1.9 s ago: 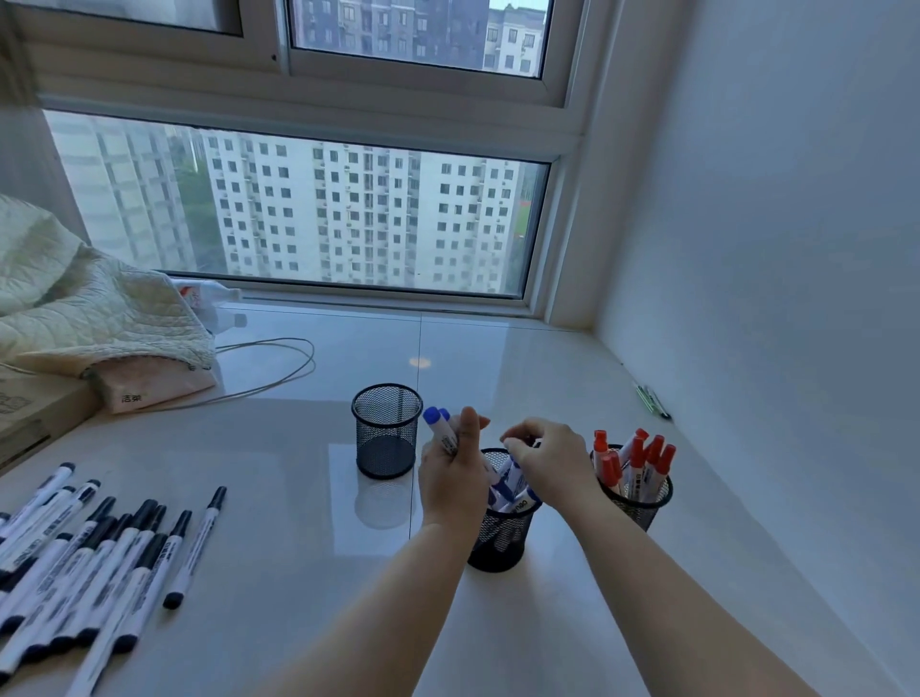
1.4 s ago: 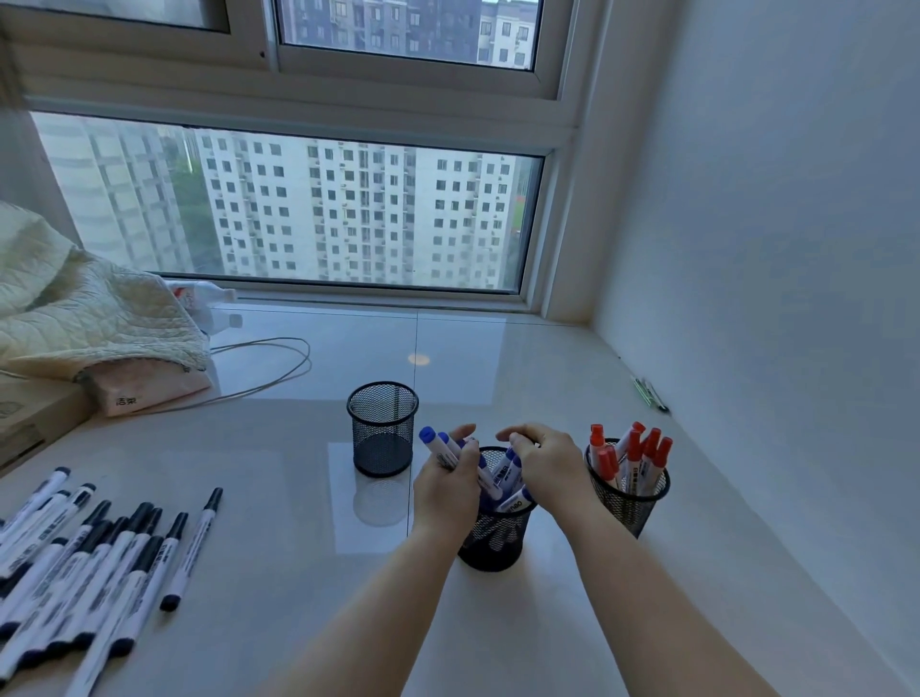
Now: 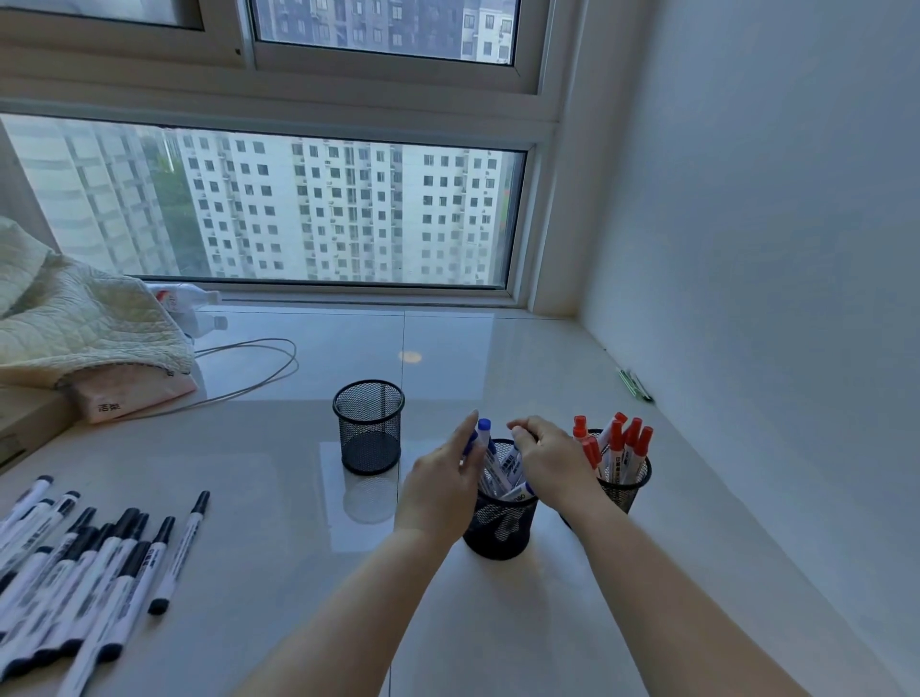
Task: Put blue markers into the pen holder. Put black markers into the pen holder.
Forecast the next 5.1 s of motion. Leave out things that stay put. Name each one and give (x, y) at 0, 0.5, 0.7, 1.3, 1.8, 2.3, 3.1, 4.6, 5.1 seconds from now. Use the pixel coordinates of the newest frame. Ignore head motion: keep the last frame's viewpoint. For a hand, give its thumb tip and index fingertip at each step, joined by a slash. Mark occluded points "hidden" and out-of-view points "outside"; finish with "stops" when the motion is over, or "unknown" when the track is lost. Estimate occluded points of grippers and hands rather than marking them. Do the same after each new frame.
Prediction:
bunch of blue markers: (515, 470) (534, 456) stops
bunch of black markers: (80, 586) (80, 586) (80, 586) (95, 560) (113, 549) (185, 559) (258, 483) (233, 459) (274, 495)
bunch of black markers: (137, 586) (137, 586) (137, 586) (145, 587) (218, 546) (265, 542) (400, 346) (353, 510) (355, 507)
left hand: (480, 437)/(476, 404) (405, 473)/(396, 439) (262, 528)/(269, 515) (110, 567)/(85, 546) (133, 559)/(100, 540) (159, 564)/(155, 557) (257, 479)/(247, 484) (260, 425)/(274, 465) (293, 448)/(286, 466)
right hand: (517, 422)/(505, 420) (448, 441)/(444, 429) (349, 497)/(340, 492) (120, 574)/(152, 527) (203, 552)/(228, 506) (258, 555)/(278, 549) (379, 329)/(381, 340) (346, 478)/(348, 498) (346, 477)/(349, 498)

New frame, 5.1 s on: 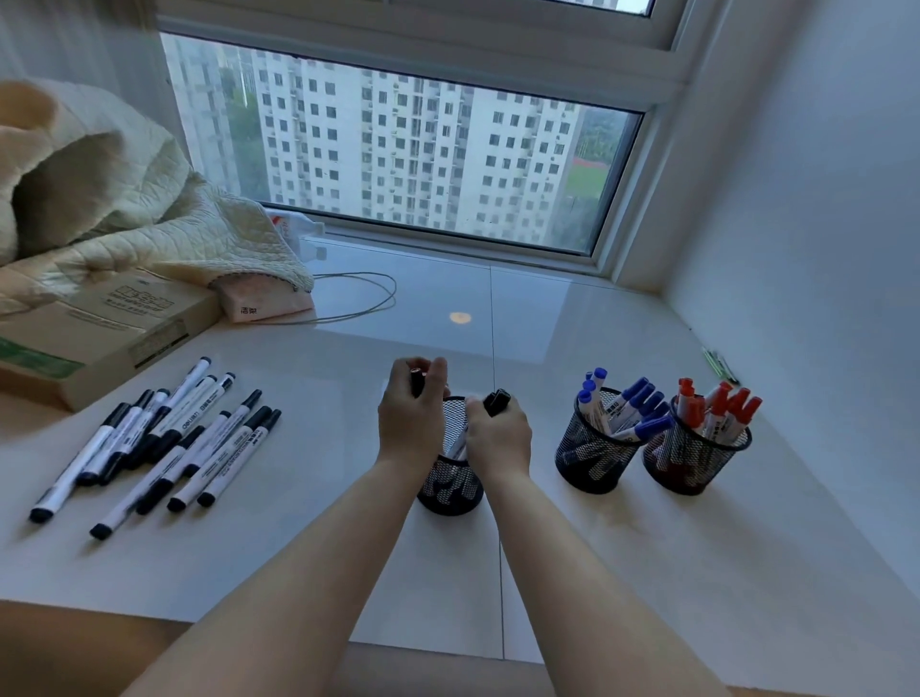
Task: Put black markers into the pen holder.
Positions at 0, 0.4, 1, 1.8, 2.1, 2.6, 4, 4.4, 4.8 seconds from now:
bunch of black markers: (425, 395) (423, 412) (426, 426) (426, 426) (426, 426) (426, 426) hidden hidden hidden
bunch of black markers: (162, 470) (162, 470) (162, 470) (193, 443) (196, 446) (227, 444) (409, 400) (412, 406) (426, 403)
bunch of black markers: (230, 458) (230, 458) (230, 458) (244, 455) (263, 433) (315, 472) (495, 421) stops
left hand: (441, 359)/(437, 372) (437, 380)/(430, 388) (217, 421)/(223, 416) (207, 436)/(187, 426) (205, 452)/(176, 438) (233, 447)/(224, 448) (408, 359)/(436, 393) (418, 370)/(429, 399) (448, 392)/(446, 410)
right hand: (473, 395)/(478, 412) (473, 374)/(488, 386) (311, 410)/(305, 403) (225, 428)/(275, 419) (258, 435)/(272, 434) (301, 474)/(309, 469) (480, 403)/(486, 416) (474, 404)/(480, 419) (476, 405)/(483, 402)

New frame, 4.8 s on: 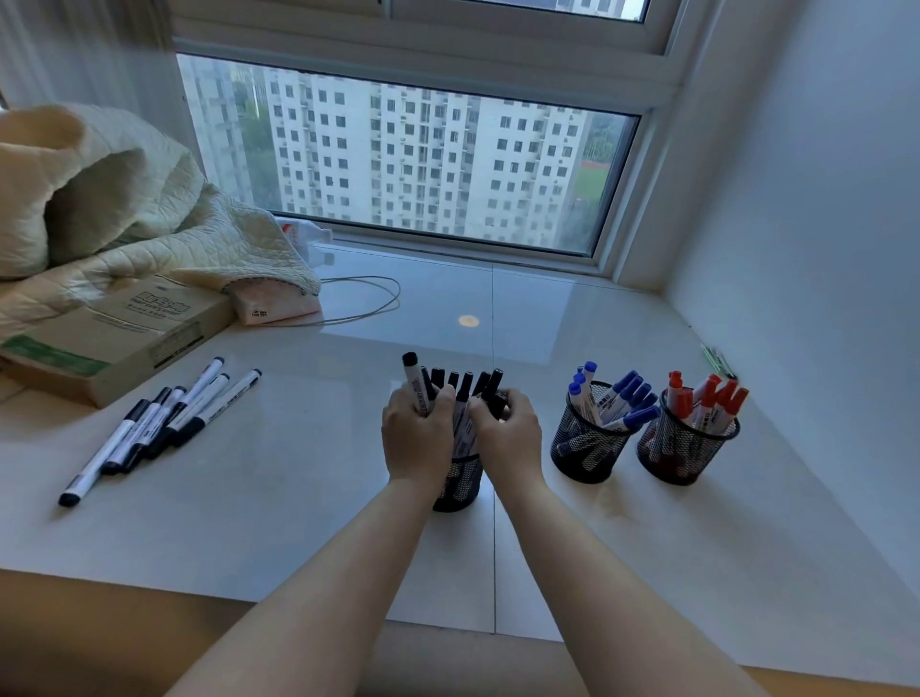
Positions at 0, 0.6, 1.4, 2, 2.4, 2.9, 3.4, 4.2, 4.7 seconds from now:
bunch of black markers: (423, 395) (440, 422) (433, 423) hidden hidden hidden hidden hidden hidden
bunch of black markers: (125, 440) (125, 440) (125, 440) (139, 417) (139, 406) (141, 403) (142, 420) (353, 362) (388, 362)
bunch of black markers: (197, 408) (197, 408) (197, 408) (200, 405) (199, 402) (200, 378) (239, 423) (523, 323) (518, 386)
left hand: (443, 384)/(441, 401) (428, 392)/(432, 395) (152, 431)/(155, 425) (169, 400)/(128, 402) (169, 402)/(122, 398) (163, 405)/(122, 408) (153, 436)/(122, 442) (394, 356)/(375, 373) (418, 341)/(425, 373)
right hand: (469, 397)/(477, 395) (474, 403)/(474, 384) (284, 417)/(285, 405) (206, 389)/(256, 388) (180, 384)/(246, 370) (192, 374)/(235, 358) (247, 437)/(255, 435) (490, 318)/(504, 334) (482, 370)/(500, 376)

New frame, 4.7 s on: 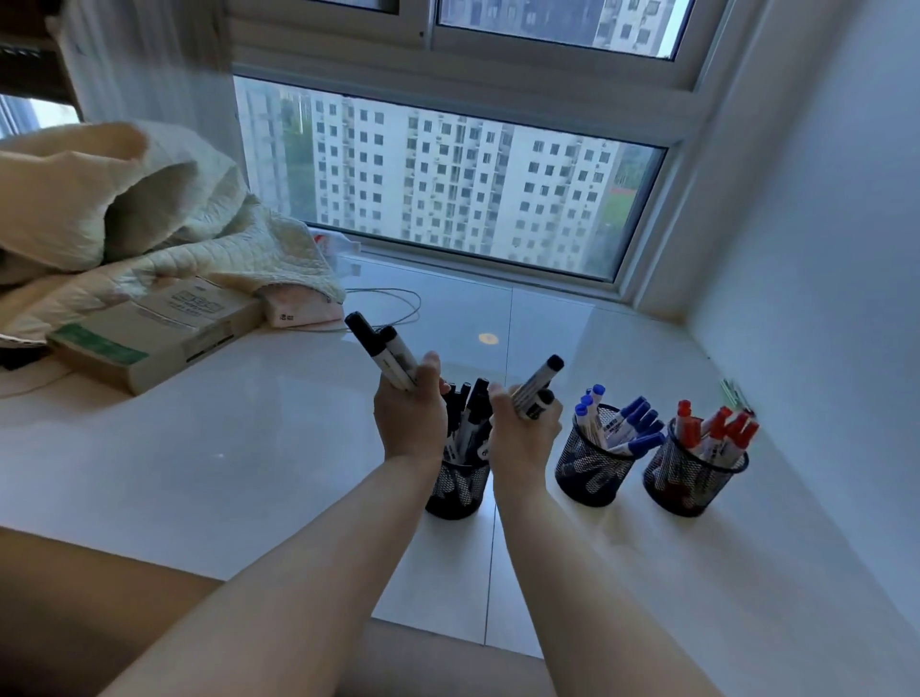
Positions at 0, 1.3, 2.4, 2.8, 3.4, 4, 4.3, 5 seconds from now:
bunch of black markers: (401, 371) (461, 424) hidden hidden hidden hidden hidden hidden
bunch of black markers: (523, 402) (498, 426) hidden hidden hidden hidden hidden hidden
black-capped white marker: hidden hidden (449, 436) (466, 396) (417, 292) (404, 333) (420, 371) (429, 418)
black-capped white marker: hidden hidden (486, 438) (514, 377) (597, 332) (523, 410) (497, 430) (495, 439)
left hand: (431, 353)/(435, 384) (465, 404)/(463, 388) (458, 427)/(456, 411) (481, 368)/(477, 360) (371, 307)/(380, 313) (431, 340)/(430, 351) (446, 379)/(445, 386) (443, 410)/(420, 407)
right hand: (490, 384)/(508, 392) (488, 425)/(493, 407) (474, 421)/(488, 414) (520, 343)/(523, 347) (583, 360)/(568, 351) (497, 409)/(508, 403) (491, 417)/(510, 395) (491, 448)/(487, 423)

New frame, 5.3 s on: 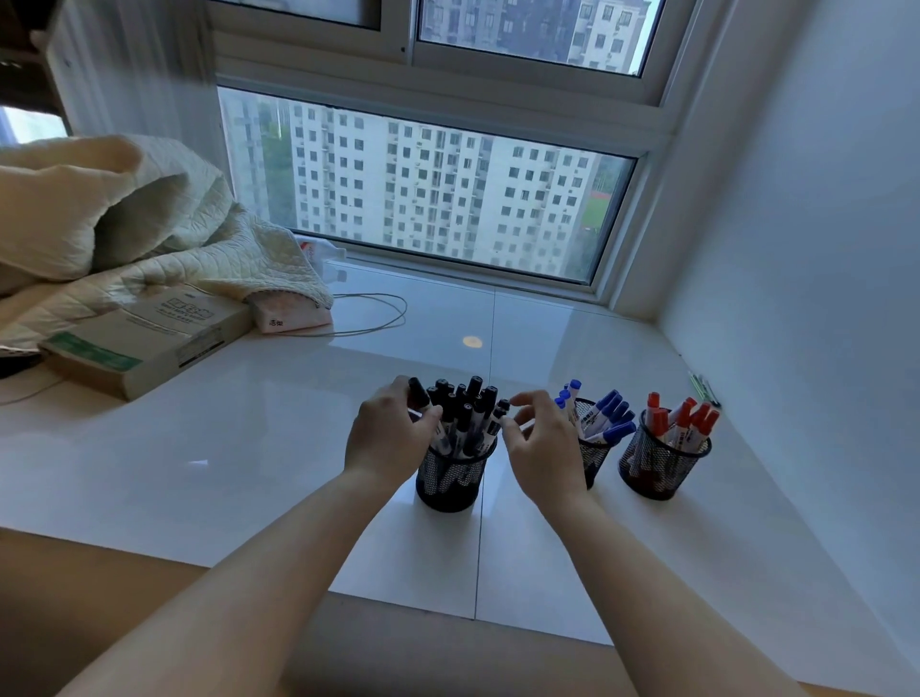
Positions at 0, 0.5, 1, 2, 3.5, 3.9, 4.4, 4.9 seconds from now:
black-capped white marker: hidden (437, 430) (443, 420) (440, 341) (420, 379) (433, 412) (447, 425) hidden
black-capped white marker: hidden (479, 437) (485, 436) (562, 370) (484, 415) (478, 434) (485, 452) hidden
left hand: (435, 401)/(419, 402) (440, 411)/(434, 414) (450, 397)/(442, 391) (415, 289)/(406, 301) (433, 370)/(439, 392) (441, 404)/(421, 398) (451, 401)/(448, 394) (458, 398)/(457, 410)
right hand: (506, 414)/(508, 401) (482, 408)/(491, 406) (478, 424)/(482, 418) (606, 348)/(599, 360) (484, 401)/(493, 405) (474, 425)/(472, 421) (531, 398)/(521, 393) (488, 402)/(495, 399)

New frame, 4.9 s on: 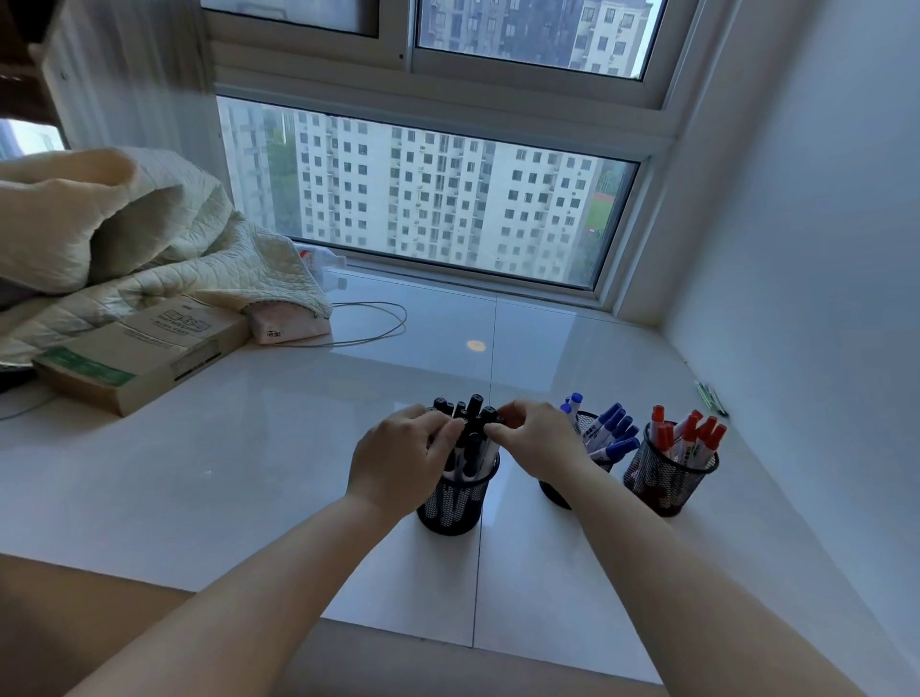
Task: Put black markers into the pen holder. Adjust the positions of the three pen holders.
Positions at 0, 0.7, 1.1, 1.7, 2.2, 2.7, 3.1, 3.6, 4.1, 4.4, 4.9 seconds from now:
black mesh pen holder: (454, 494) (454, 494) (454, 494) (454, 494) (454, 494) (454, 494) (454, 494) (454, 494) (454, 494) (455, 484) (448, 468)
black-capped white marker: (451, 438) (482, 418) (423, 315) (367, 331) (366, 363) (389, 380) (414, 406) (433, 420) (437, 444) hidden hidden
black-capped white marker: (484, 443) (497, 444) (564, 376) (569, 370) (523, 424) (490, 444) (482, 448) (487, 451) (488, 454) hidden hidden
left hand: (454, 416)/(454, 427) (494, 393)/(492, 386) (380, 270)/(378, 287) (395, 350)/(399, 344) (407, 387)/(409, 390) (418, 395)/(416, 402) (427, 407)/(424, 421) (439, 399)/(428, 363) (457, 460)/(440, 414) (478, 514)/(416, 439) (468, 490)/(426, 452)
right hand: (486, 419)/(494, 414) (497, 410)/(499, 412) (596, 333)/(589, 351) (530, 399)/(529, 381) (496, 428)/(490, 436) (497, 414)/(491, 416) (489, 423)/(480, 432) (498, 417)/(491, 425) (503, 423)/(497, 424) (554, 471)/(552, 470) (548, 465)/(605, 453)

